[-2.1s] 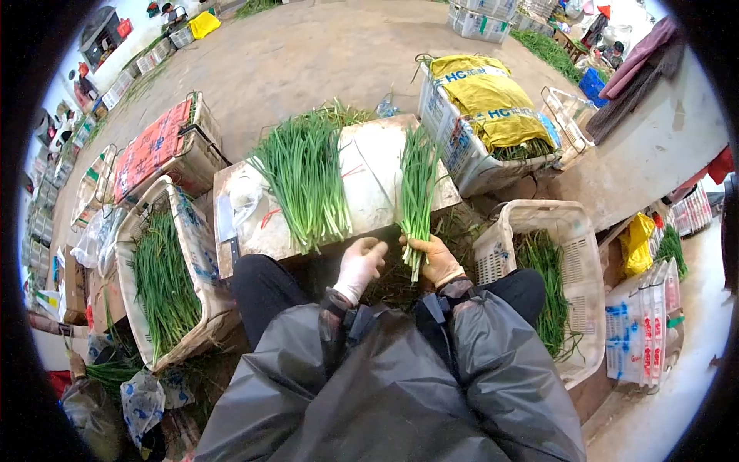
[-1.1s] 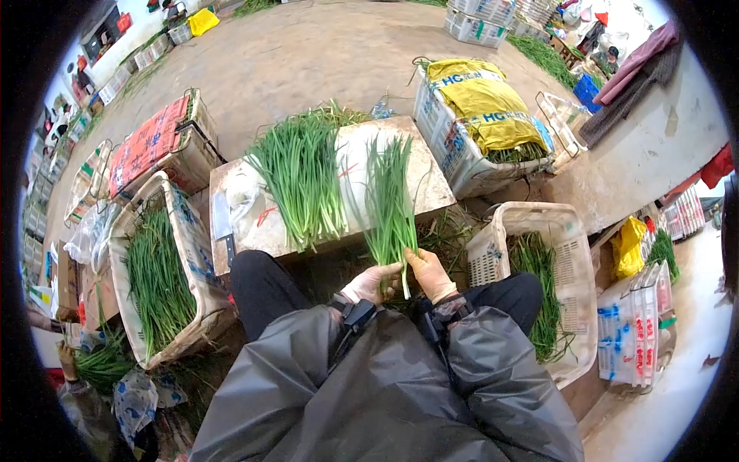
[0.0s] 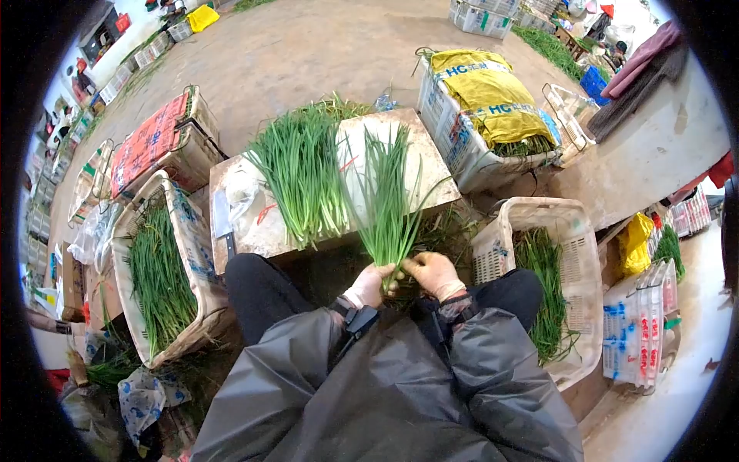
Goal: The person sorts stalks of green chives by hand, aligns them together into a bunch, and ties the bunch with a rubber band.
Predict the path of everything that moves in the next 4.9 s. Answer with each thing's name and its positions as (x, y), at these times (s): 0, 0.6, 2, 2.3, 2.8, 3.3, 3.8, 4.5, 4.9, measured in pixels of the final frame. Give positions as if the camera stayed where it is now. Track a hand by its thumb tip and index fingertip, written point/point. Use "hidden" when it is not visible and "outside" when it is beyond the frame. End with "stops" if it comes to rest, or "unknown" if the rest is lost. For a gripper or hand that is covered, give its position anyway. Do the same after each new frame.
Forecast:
small handful of green chives: (387, 210) (392, 210) (389, 222) (386, 222) (390, 217) (397, 217) (398, 222) (402, 218) (408, 223)
left hand: (393, 263)/(398, 263) (401, 260)/(397, 269) (392, 281)/(386, 273) (385, 283)/(378, 274) (385, 278)/(380, 269) (392, 277)/(384, 282) (392, 281)/(384, 285) (408, 287)/(405, 279) (415, 297)/(413, 282)
right hand: (404, 261)/(414, 264) (403, 240)/(404, 237) (395, 194)/(408, 190) (403, 193)/(408, 194) (481, 218)/(485, 221) (428, 225)/(441, 208) (444, 209)/(444, 209) (396, 251)/(387, 254) (398, 254)/(396, 249)

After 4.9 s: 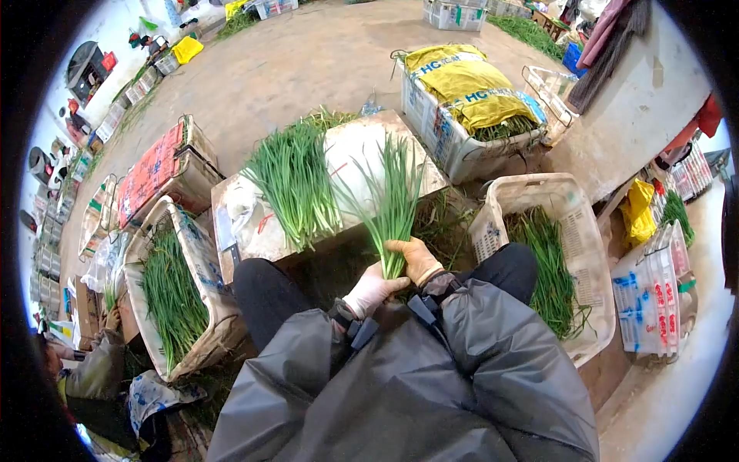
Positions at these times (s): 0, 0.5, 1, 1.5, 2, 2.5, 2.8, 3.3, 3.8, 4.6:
small handful of green chives: (393, 211) (396, 216) (398, 216) (370, 226) (370, 216) (419, 177) (396, 107) hidden hidden hidden
large bunch of green chives: (297, 187) (297, 187) (297, 187) (297, 187) (297, 187) (297, 187) (297, 187) (296, 180) (298, 179) (300, 172)
left hand: (407, 281)/(405, 267) (380, 260)/(374, 250) (339, 242)/(336, 237) (380, 241)/(384, 241) (391, 240)/(393, 241) (315, 205)/(316, 200) (271, 200)/(268, 204) (284, 193)/(275, 199) (289, 185)/(270, 191) (315, 199)/(275, 189)
right hand: (387, 242)/(385, 238) (389, 243)/(390, 238) (390, 244)/(391, 238) (374, 267)/(377, 252) (378, 264)/(391, 251) (413, 179)/(410, 181) (381, 122)/(383, 118) (294, 190)/(305, 185) (310, 180)/(325, 175) (320, 171)/(331, 170)

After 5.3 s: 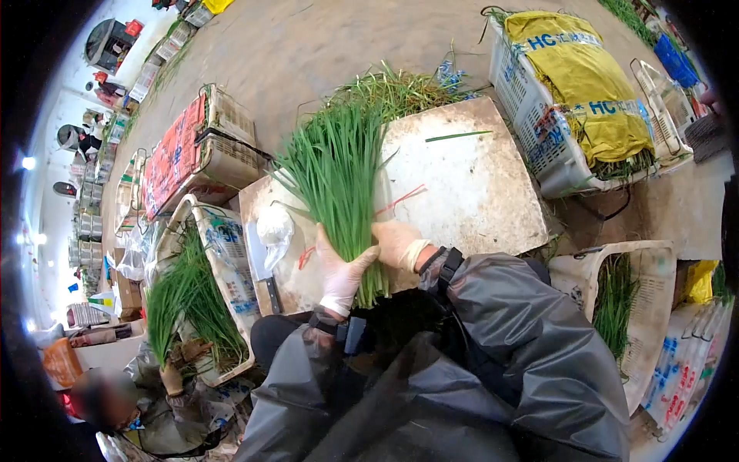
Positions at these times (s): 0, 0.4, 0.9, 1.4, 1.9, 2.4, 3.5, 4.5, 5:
large bunch of green chives: (344, 202) (350, 201) (350, 202) (380, 208) (368, 218) (368, 218) (368, 218) (368, 218) (374, 214)
red rubber band: (395, 202) (387, 208) (393, 234) (329, 254) (324, 256) (329, 257) (331, 252) (333, 255) (374, 256)
left hand: (377, 251)/(324, 225) (381, 250)/(320, 223) (380, 250)/(322, 222) (401, 271)/(349, 233) (325, 261)/(312, 251) (326, 259)/(322, 258) (327, 256)/(329, 252) (335, 257)/(335, 252) (373, 260)/(370, 255)
right hand: (375, 246)/(380, 240) (397, 215)/(397, 212) (415, 240)/(415, 239) (384, 257)/(384, 253) (388, 256)/(387, 253) (388, 256)/(386, 257) (388, 255)/(388, 255) (394, 257)/(392, 254) (381, 259)/(382, 254)

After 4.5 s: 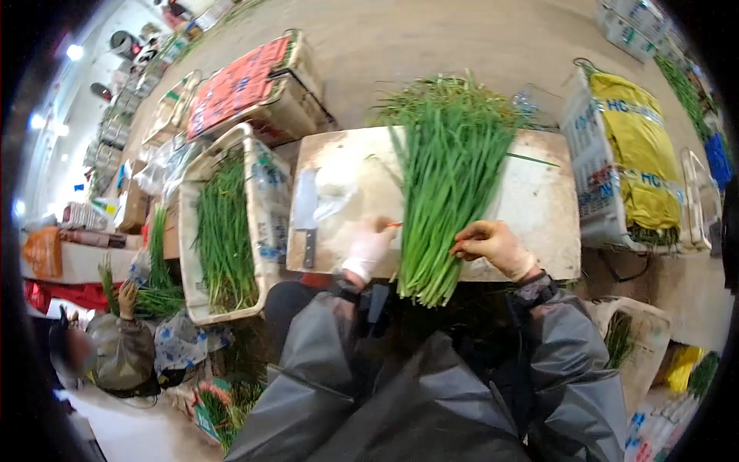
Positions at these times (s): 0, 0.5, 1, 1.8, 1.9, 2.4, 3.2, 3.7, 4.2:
large bunch of green chives: (445, 206) (447, 200) (456, 207) stops
red rubber band: (396, 225) (440, 237) (453, 242) (456, 240) (456, 240) (459, 242) (464, 245) (483, 246) (487, 249)
left hand: (394, 228)/(393, 224) (438, 241)/(434, 235) (448, 244)/(440, 238) (452, 249)/(454, 233) (454, 247)/(456, 235) (465, 242)/(461, 243) (457, 255)/(460, 241) (468, 248)/(471, 239) (478, 248)/(477, 246)
right hand: (463, 242)/(459, 240) (451, 240)/(451, 237) (464, 248)/(466, 245) (463, 243)/(468, 242) (464, 243)/(469, 242) (464, 250)/(464, 239) (475, 246)/(474, 244) (503, 242)/(498, 244) (495, 250)/(492, 253)

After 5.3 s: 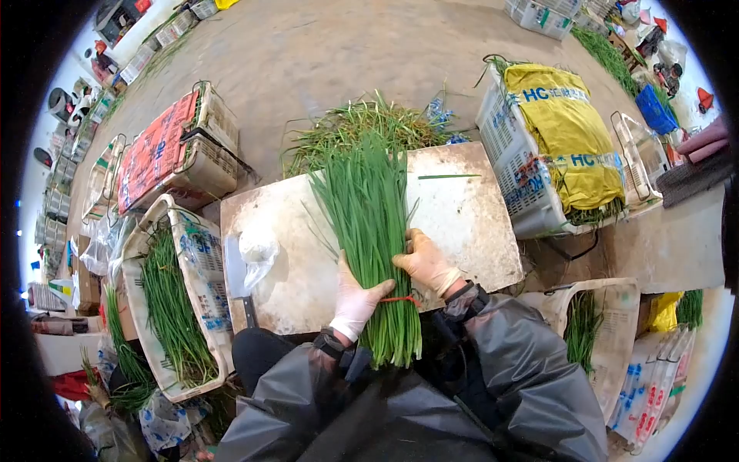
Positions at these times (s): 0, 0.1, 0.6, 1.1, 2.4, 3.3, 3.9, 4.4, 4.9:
red rubber band: (397, 299) (396, 299) (394, 299) (411, 311) (403, 325) stops
left hand: (392, 283)/(350, 248) (389, 282)/(349, 248) (384, 281)/(342, 252) (403, 294)/(413, 276) (409, 294)/(401, 274) (408, 294)/(405, 267) (407, 292)/(406, 269) (406, 291)/(396, 255) (404, 291)/(395, 255)
right hand: (396, 257)/(405, 237) (399, 249)/(407, 230) (409, 220)/(412, 199) (404, 223)/(413, 213) (401, 227)/(409, 220) (406, 224)/(404, 222) (444, 235)/(453, 225) (403, 195)/(402, 176) (392, 197)/(395, 186)

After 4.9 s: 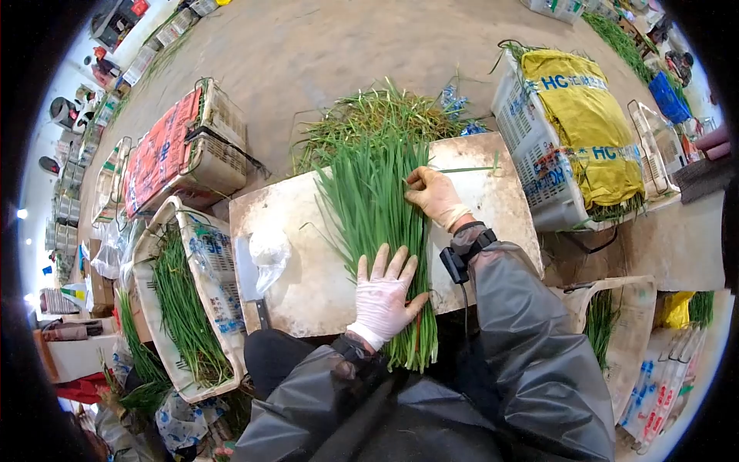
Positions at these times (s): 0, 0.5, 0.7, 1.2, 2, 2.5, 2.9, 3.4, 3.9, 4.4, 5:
large bunch of green chives: (387, 246) (388, 247) (388, 248) (384, 248) (388, 261) (383, 261) (380, 259) (384, 260) (386, 261) (385, 261) hidden
red rubber band: (417, 333) hidden hidden hidden (401, 359) (400, 360) (399, 355) (400, 356) (401, 357) (400, 357) hidden
left hand: (423, 295)/(413, 258) (424, 295)/(415, 260) (425, 295)/(416, 259) (423, 295)/(413, 259) (419, 318)/(416, 285) stops
right hand: (408, 194)/(412, 182) (429, 169)/(431, 150) (377, 208)/(386, 191) (443, 182)/(447, 176) (423, 204)/(436, 201) (395, 177)/(411, 163) (399, 176)/(409, 165) (415, 169)/(418, 170) (439, 163)/(436, 167) (436, 155)/(440, 146) (393, 219)/(391, 181)

